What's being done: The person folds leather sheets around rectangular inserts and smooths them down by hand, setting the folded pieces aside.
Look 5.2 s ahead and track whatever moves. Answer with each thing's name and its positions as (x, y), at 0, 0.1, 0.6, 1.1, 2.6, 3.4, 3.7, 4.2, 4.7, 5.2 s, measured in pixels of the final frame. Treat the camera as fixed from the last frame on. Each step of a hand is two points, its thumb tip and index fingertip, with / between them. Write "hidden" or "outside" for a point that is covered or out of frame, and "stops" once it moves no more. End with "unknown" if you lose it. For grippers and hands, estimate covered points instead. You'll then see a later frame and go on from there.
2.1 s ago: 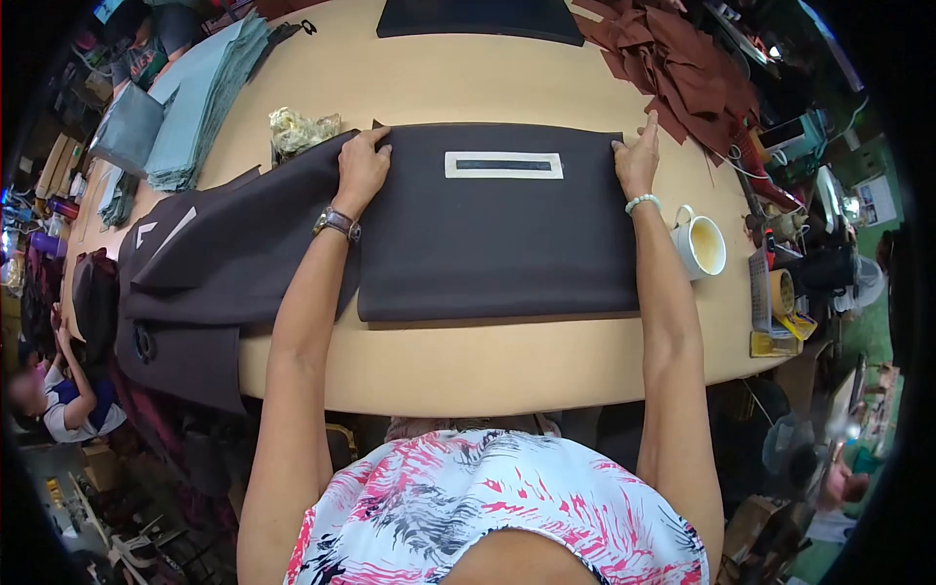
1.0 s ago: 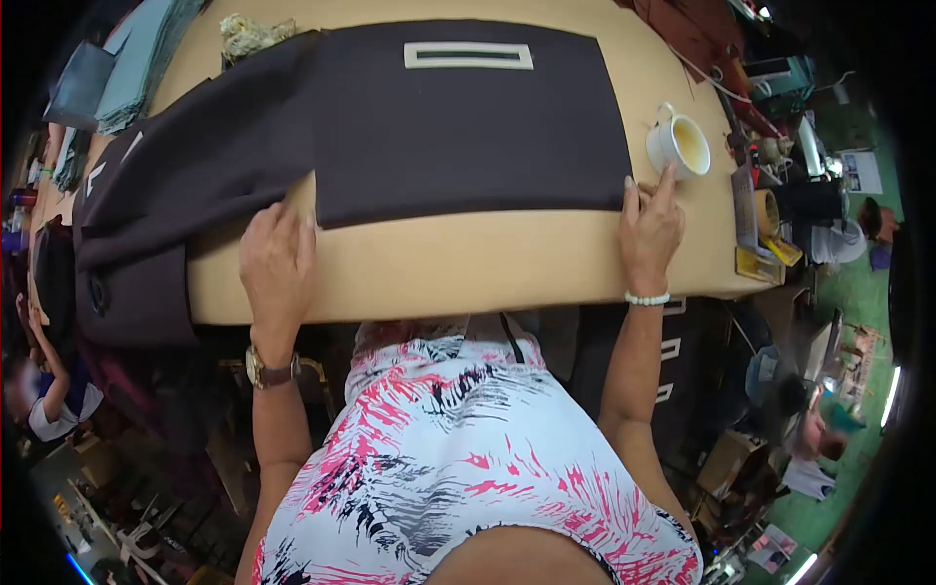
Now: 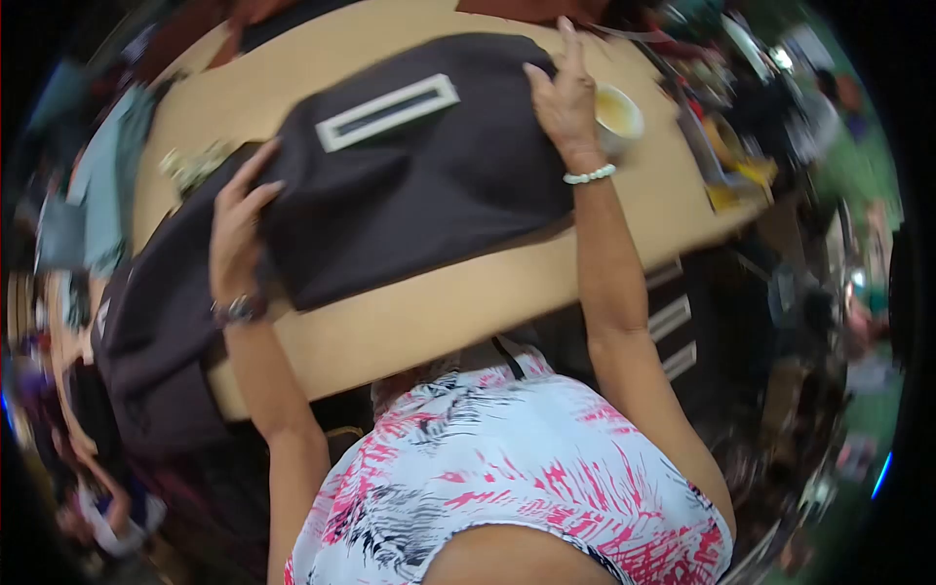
dark brown leather sheet with rectangular insert: (417, 173) (467, 183) (656, 372) (657, 347) (618, 324) stops
dark brown leather sheet with rectangular insert: (168, 292) (168, 292) (168, 292) (168, 292) (216, 272) (333, 308) (337, 339) (355, 298) (415, 279) (415, 279)
left hand: (275, 188)/(278, 144) (296, 192)/(306, 150) (609, 345)/(635, 320) (600, 333)/(611, 302) (325, 284)/(324, 269) (214, 225)/(228, 236) (246, 251)/(229, 249) (346, 337)/(332, 348) (385, 282)/(352, 237) (383, 270)/(344, 214)
right hand: (530, 65)/(566, 21) (600, 105)/(644, 69) (714, 351)/(736, 329) (716, 282)/(732, 263) (396, 230)/(428, 158) (459, 391)/(377, 313) (372, 268)/(376, 198) (547, 217)/(577, 167) (616, 138)/(643, 113) (639, 129)/(635, 114)

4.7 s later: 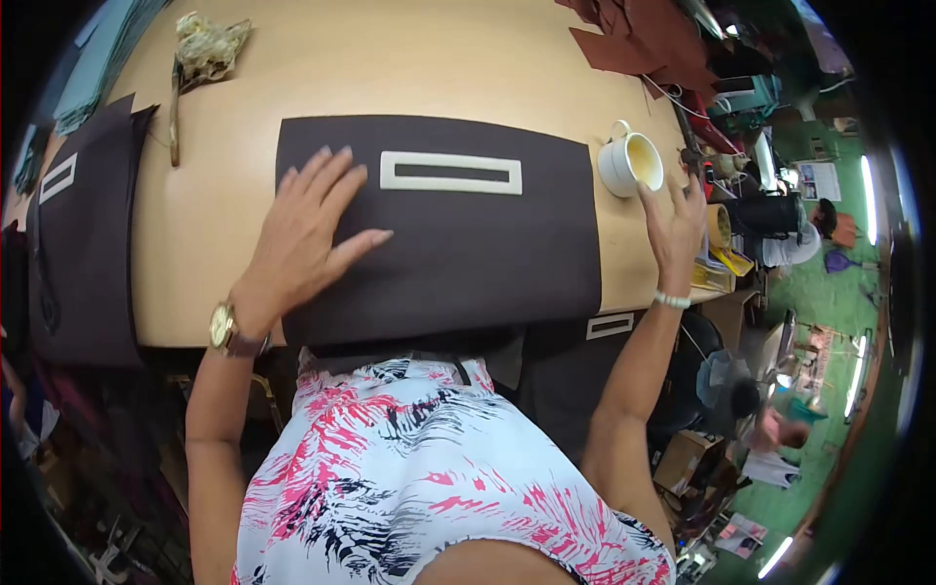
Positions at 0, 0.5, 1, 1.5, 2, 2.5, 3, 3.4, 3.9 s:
left hand: (376, 239)/(358, 177) (369, 224)/(353, 150) (373, 250)/(344, 164) (373, 250)/(344, 165) (332, 271)/(308, 197) (334, 281)/(311, 213) (327, 306)/(308, 247) (304, 316)/(273, 282) (249, 143)/(250, 133)
right hand: (641, 189)/(671, 177) (662, 189)/(664, 175) (538, 246)/(518, 199) (512, 230)/(520, 188) (524, 224)/(518, 170) (485, 225)/(466, 172) (405, 228)/(380, 177) (528, 230)/(543, 178) (597, 168)/(629, 139)

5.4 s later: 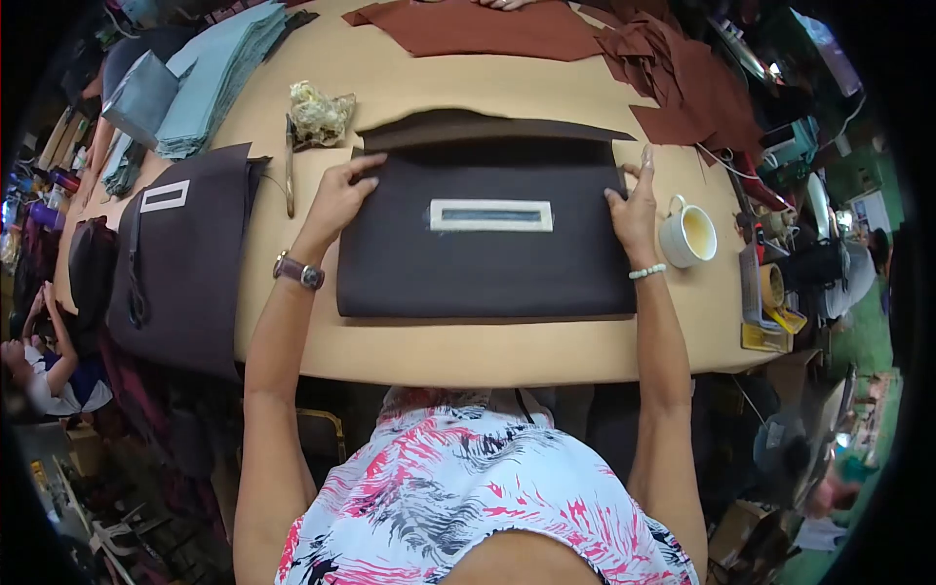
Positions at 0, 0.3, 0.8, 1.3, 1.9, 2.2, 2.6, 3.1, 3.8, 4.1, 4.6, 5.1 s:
dark brown leather sheet with rectangular insert: (490, 241) (491, 197) (488, 185) (494, 184) (496, 201) (496, 191) (501, 245) (512, 235) (518, 249) (522, 247) (522, 248) (518, 223)
left hand: (374, 182)/(384, 160) (386, 120)/(390, 104) (393, 102)/(394, 87) (485, 290)/(490, 240) (375, 280)/(352, 253) (386, 234)/(360, 228) (378, 274)/(355, 227) (488, 266)/(509, 247) (495, 264)/(508, 249) (493, 268)/(502, 255) (502, 154)/(516, 141) (429, 144)/(402, 118)
right hand: (610, 189)/(651, 145) (606, 138)/(635, 99) (603, 118)/(626, 80) (460, 280)/(495, 220) (615, 266)/(659, 246) (615, 227)/(661, 200) (629, 292)/(679, 257) (628, 293)/(677, 267) (628, 294)/(673, 268) (628, 294)/(672, 268) (628, 295)/(672, 267) (629, 268)/(675, 243)

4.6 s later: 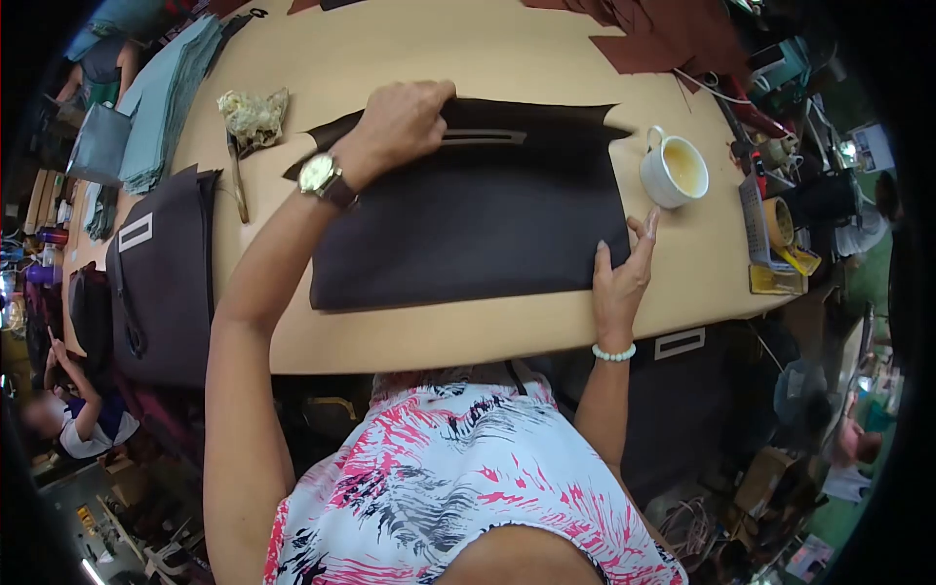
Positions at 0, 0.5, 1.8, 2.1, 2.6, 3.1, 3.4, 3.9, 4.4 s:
dark brown leather sheet with rectangular insert: (468, 212) (463, 185) (447, 193) (450, 201) (543, 225) (641, 496) (667, 469) (661, 429) (672, 434)
left hand: (431, 114)/(445, 96) (353, 121)/(321, 103) (327, 168)/(330, 173) (326, 159)/(305, 139) (350, 201)/(367, 141) (622, 455)/(648, 461) (625, 452)/(644, 438) (605, 430)/(614, 408) (687, 350)/(696, 331)
right hand: (606, 246)/(654, 210) (603, 216)/(655, 182) (592, 106)/(628, 86) (603, 110)/(634, 93) (681, 181)/(711, 159) (716, 511)/(732, 505) (743, 438)/(761, 426) (726, 368)/(744, 354) (722, 252)/(767, 254)

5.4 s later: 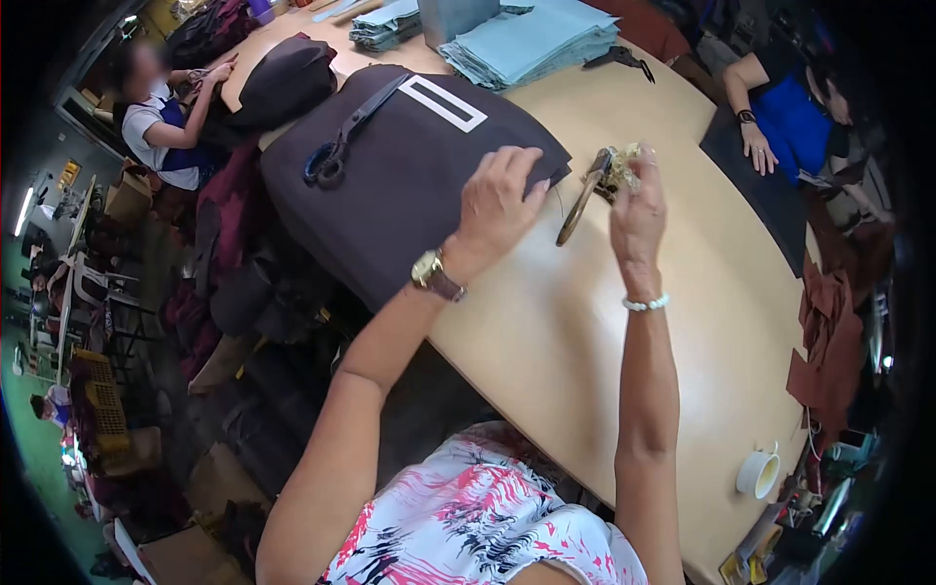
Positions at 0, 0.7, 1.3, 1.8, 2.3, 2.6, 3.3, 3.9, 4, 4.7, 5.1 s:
dark brown leather sheet with rectangular insert: (402, 183) (403, 193) (448, 207) (570, 371) (615, 401) (617, 404) (626, 455) (621, 447) stops
left hand: (543, 186)/(537, 155) (511, 169)/(503, 162) (357, 116)/(351, 99) (649, 248)/(666, 207) (639, 390)/(674, 353) (646, 379)/(679, 339) (636, 432)/(655, 404) unknown
right hand: (630, 183)/(646, 142) (518, 148)/(580, 126) (598, 191)/(654, 174) (723, 437)/(752, 441) (721, 456)/(740, 476) (731, 471)/(754, 476) (688, 526)/(727, 529) (751, 474)/(763, 477) (758, 476)/(766, 479) (695, 489)/(707, 457) (685, 477)/(704, 446)

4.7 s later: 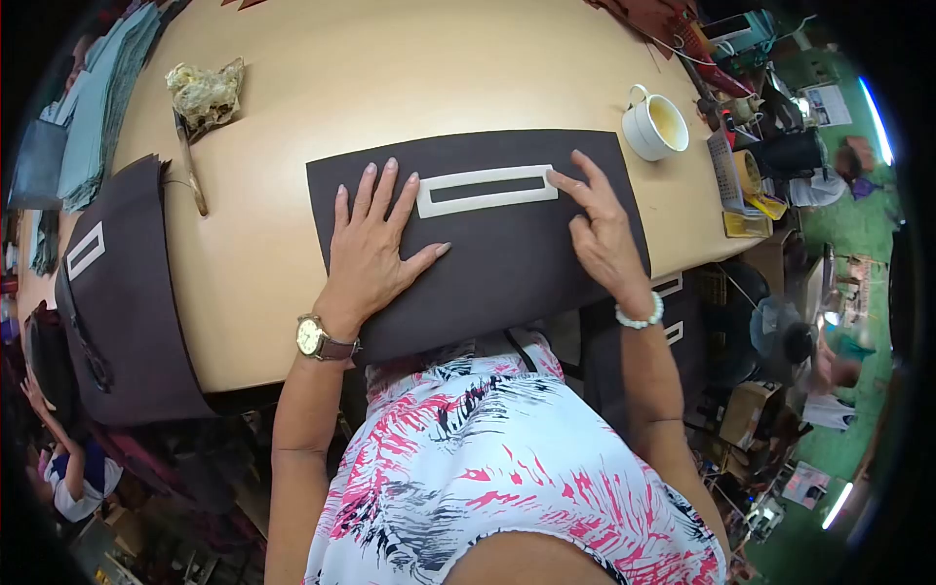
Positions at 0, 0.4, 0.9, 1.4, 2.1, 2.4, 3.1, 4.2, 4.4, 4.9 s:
dark brown leather sheet with rectangular insert: (490, 249) (490, 249) (490, 249) (490, 249) (490, 249) (490, 249) (490, 249) (447, 133) outside (407, 36)
right hand: (585, 219)/(555, 178) (566, 215)/(547, 168) (562, 209)/(562, 162) (565, 213)/(552, 162) (492, 224)/(477, 171) (456, 230)/(437, 176) (577, 232)/(603, 176) outside unknown

